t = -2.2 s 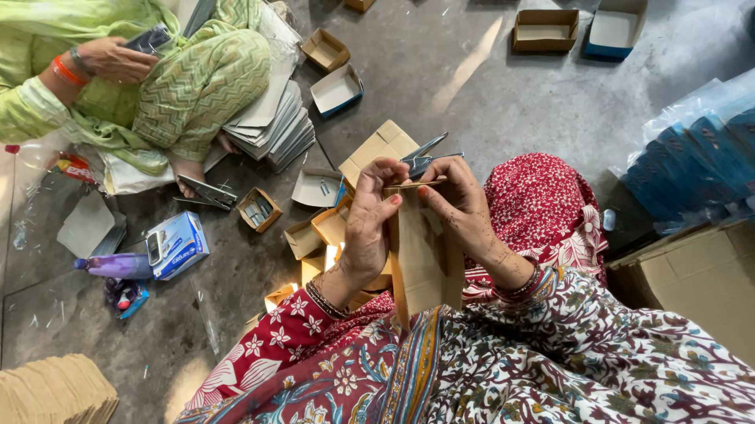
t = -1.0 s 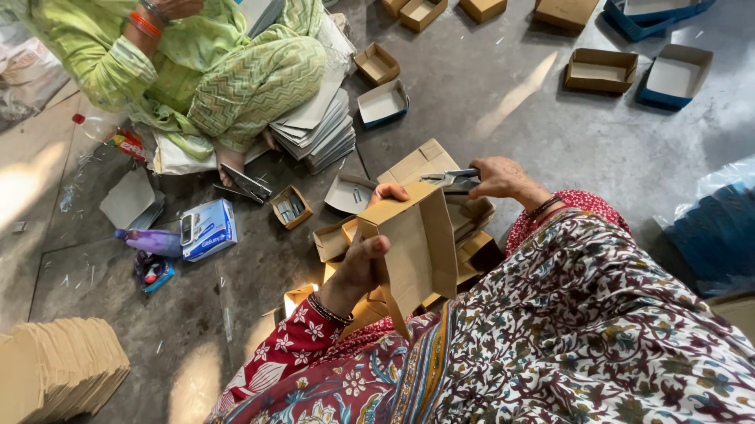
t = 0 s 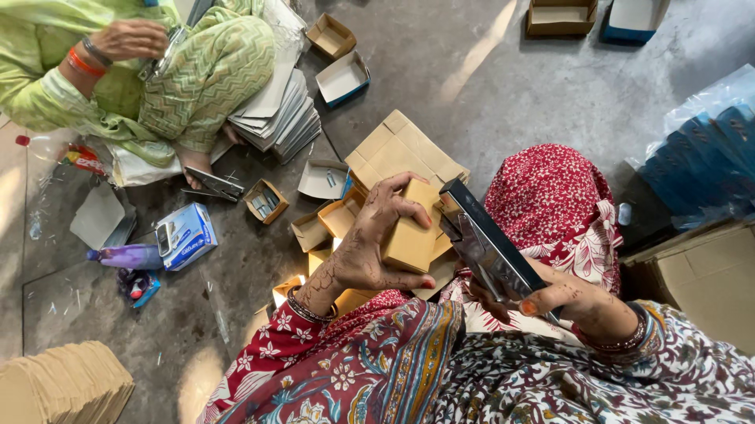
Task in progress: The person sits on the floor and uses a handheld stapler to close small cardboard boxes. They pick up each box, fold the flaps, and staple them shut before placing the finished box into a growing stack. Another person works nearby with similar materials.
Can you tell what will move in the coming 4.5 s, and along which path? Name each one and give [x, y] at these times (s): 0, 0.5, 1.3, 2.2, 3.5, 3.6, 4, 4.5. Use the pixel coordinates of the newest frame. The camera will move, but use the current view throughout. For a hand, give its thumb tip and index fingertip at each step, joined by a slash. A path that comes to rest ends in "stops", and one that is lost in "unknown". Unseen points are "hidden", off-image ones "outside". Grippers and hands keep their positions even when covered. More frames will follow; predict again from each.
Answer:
metal plier stapler: [493, 247] [477, 253] [462, 292] [409, 177] [401, 177] stops
brown cardboard box: [413, 226] [427, 237] [426, 232] [366, 188] [356, 195] [353, 180] [426, 192] [462, 264]
blue box with white interior: hidden hidden [618, 100] [618, 100] outside outside outside hidden
left hand: [432, 285]/[425, 218] [440, 295]/[441, 233] [439, 292]/[435, 227] [403, 218]/[361, 148] [372, 220]/[330, 163] [364, 210]/[310, 155] [397, 246]/[363, 156] [437, 273]/[438, 199]
right hand: [527, 307]/[472, 282] [474, 306]/[472, 301] [488, 349]/[471, 321] [427, 206]/[422, 168] [550, 26]/outside [495, 87]/[498, 60] [478, 154]/[468, 129] [445, 201]/[432, 185]

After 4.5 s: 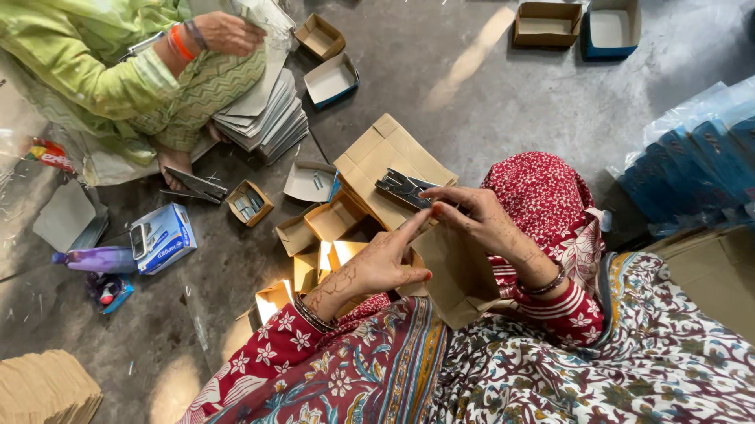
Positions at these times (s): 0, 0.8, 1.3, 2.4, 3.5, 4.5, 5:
metal plier stapler: [407, 188] [407, 188] [407, 188] [407, 188] [458, 201] [500, 272] [499, 278]
brown cardboard box: [453, 269] [472, 248] [431, 233] [421, 272] [387, 261] [429, 263] [426, 268]
left hand: [429, 277]/[430, 205] [418, 254]/[438, 194] [393, 215]/[408, 193] [399, 217]/[429, 193] [370, 266]/[380, 195] [419, 314]/[421, 243] [413, 320]/[418, 256]
right hand: [436, 207]/[424, 191] [477, 217]/[446, 212] [491, 183]/[454, 185] [427, 200]/[435, 192] [471, 216]/[447, 216] [524, 320]/[466, 289] [522, 329]/[466, 299]

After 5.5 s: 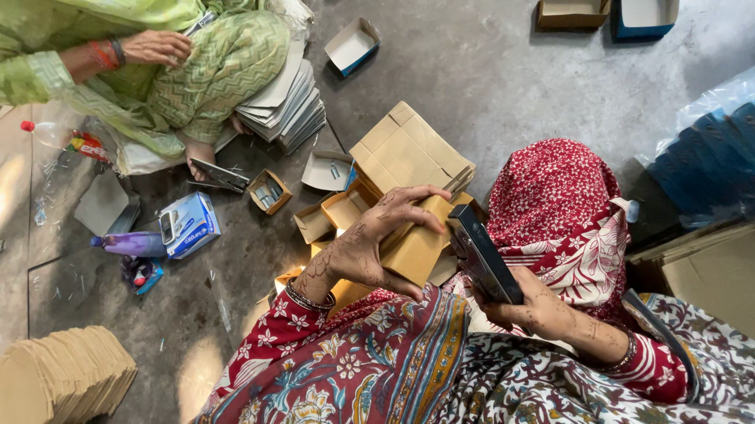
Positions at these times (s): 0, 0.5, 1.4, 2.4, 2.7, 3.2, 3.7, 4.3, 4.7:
metal plier stapler: [484, 256] [485, 268] [479, 227] [442, 138] [445, 125] hidden hidden [372, 148] [372, 148]
brown cardboard box: [418, 239] [387, 236] [352, 210] [283, 193] [261, 188] stops
brown cardboard box: [409, 151] [409, 151] [409, 151] [375, 169] [302, 133] [389, 149] [379, 194] [338, 196] [355, 198]
left hand: [420, 305]/[441, 227] [427, 294]/[445, 219] [401, 229]/[381, 197] [383, 199]/[359, 184] [311, 173]/[307, 163] [371, 175]/[375, 169] [362, 170]/[370, 161] [360, 173]/[364, 159] [369, 183]/[378, 159]
right hand: [490, 313]/[478, 299] [504, 332]/[473, 290] [480, 268]/[465, 246] [446, 168]/[426, 148] [445, 161]/[436, 146] [462, 127]/[446, 128] [454, 148]/[447, 138] [397, 186]/[402, 148] [405, 183]/[407, 172]

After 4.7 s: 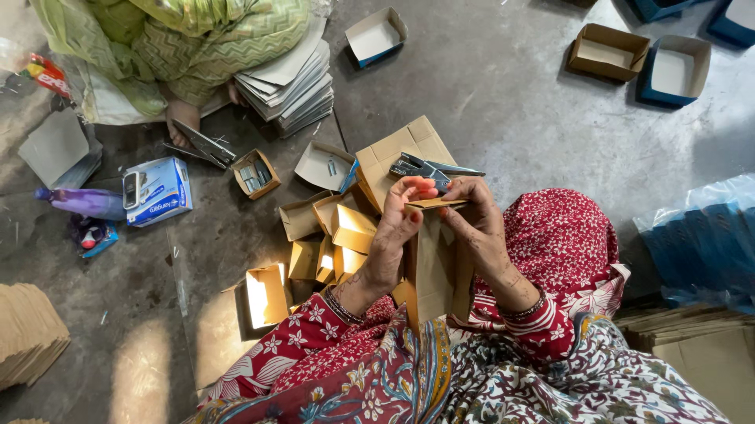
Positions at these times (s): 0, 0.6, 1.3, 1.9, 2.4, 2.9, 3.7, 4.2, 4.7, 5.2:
metal plier stapler: [427, 171] [428, 174] [517, 241] [512, 271] [496, 285] [499, 301] [464, 189] [439, 188] stops
brown cardboard box: [439, 259] [416, 254] [412, 226] [446, 252] [442, 246] [445, 244] [421, 199] [451, 227] [444, 262] [431, 239]
left hand: [415, 212]/[423, 184] [362, 213]/[398, 182] [414, 279]/[416, 213] [456, 310]/[459, 245] [454, 300]/[452, 235] [458, 299]/[454, 234] [425, 241]/[364, 159] [428, 237]/[422, 199] [416, 241]/[443, 225] [402, 221]/[413, 195]
right hand: [444, 212]/[448, 201] [440, 196]/[443, 158] [527, 308]/[473, 266] [509, 338]/[479, 313] [501, 353]/[472, 308] [504, 366]/[472, 317] [455, 222]/[462, 179] [493, 200]/[484, 196] [483, 208]/[462, 210] [469, 242]/[481, 181]

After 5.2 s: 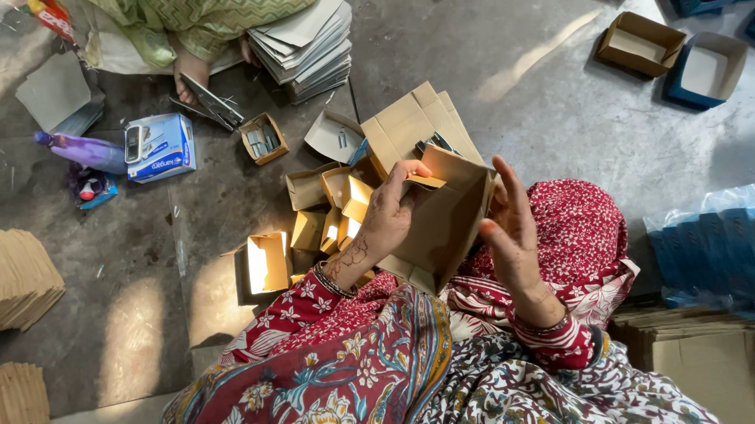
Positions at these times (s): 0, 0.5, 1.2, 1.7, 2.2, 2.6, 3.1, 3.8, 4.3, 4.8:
metal plier stapler: [434, 145] [434, 145] [434, 145] [434, 145] [470, 170] [542, 248] [525, 257] [491, 261] [482, 295] [471, 285]
brown cardboard box: [439, 218] [447, 227] [444, 243] [435, 242] [442, 226] [452, 198] [462, 222] [459, 234] [450, 229] [436, 219]
left hand: [409, 198]/[424, 171] [431, 188]/[426, 167] [422, 195]/[447, 184] [404, 190]/[432, 183] [419, 240]/[433, 188] [436, 263]/[439, 194] [450, 282]/[460, 218] [447, 293]/[463, 227] [443, 281]/[454, 226] [441, 262]/[441, 217]
right hand: [479, 221]/[496, 161] [466, 207]/[461, 191] [459, 198]/[462, 185] [485, 170]/[481, 148] [467, 200]/[486, 174] [546, 308]/[484, 276] [519, 318]/[473, 289] [469, 315]/[461, 300] [490, 361]/[459, 316] [474, 341]/[456, 314]

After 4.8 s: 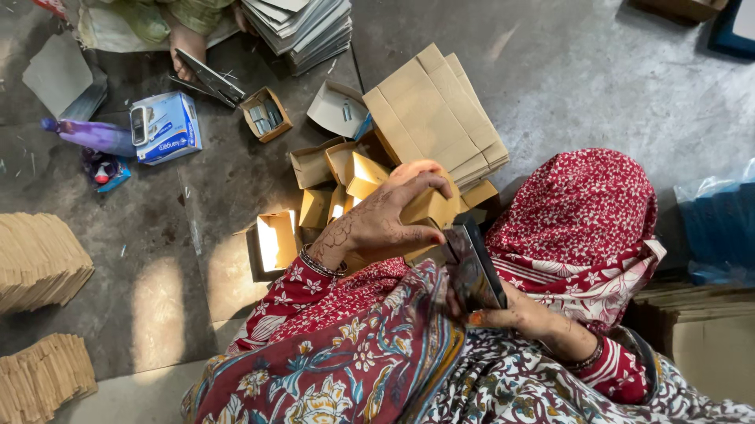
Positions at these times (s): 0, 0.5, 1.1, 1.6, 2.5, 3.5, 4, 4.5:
metal plier stapler: [474, 266] [477, 169] [483, 106] [465, 101] hidden [443, 109] [438, 125] [445, 129]
brown cardboard box: [431, 203] [421, 234] [402, 258] stops
brown cardboard box: [429, 115] [429, 115] [443, 147] [350, 84] [431, 169] [448, 178] [401, 147] [367, 117]
left hand: [441, 244]/[444, 195] [429, 212]/[404, 220] [401, 175]/[395, 155] [306, 119]/[279, 102] [379, 149]/[385, 141] [434, 155]/[442, 131] [347, 144]/[366, 114] [352, 180]/[354, 128]
right hand: [478, 320]/[461, 292] [493, 214]/[465, 183] [481, 146]/[475, 124] [463, 143]/[470, 115] [469, 123]/[457, 100] [447, 144]/[447, 135] [469, 155]/[460, 103] [460, 152]/[437, 140]

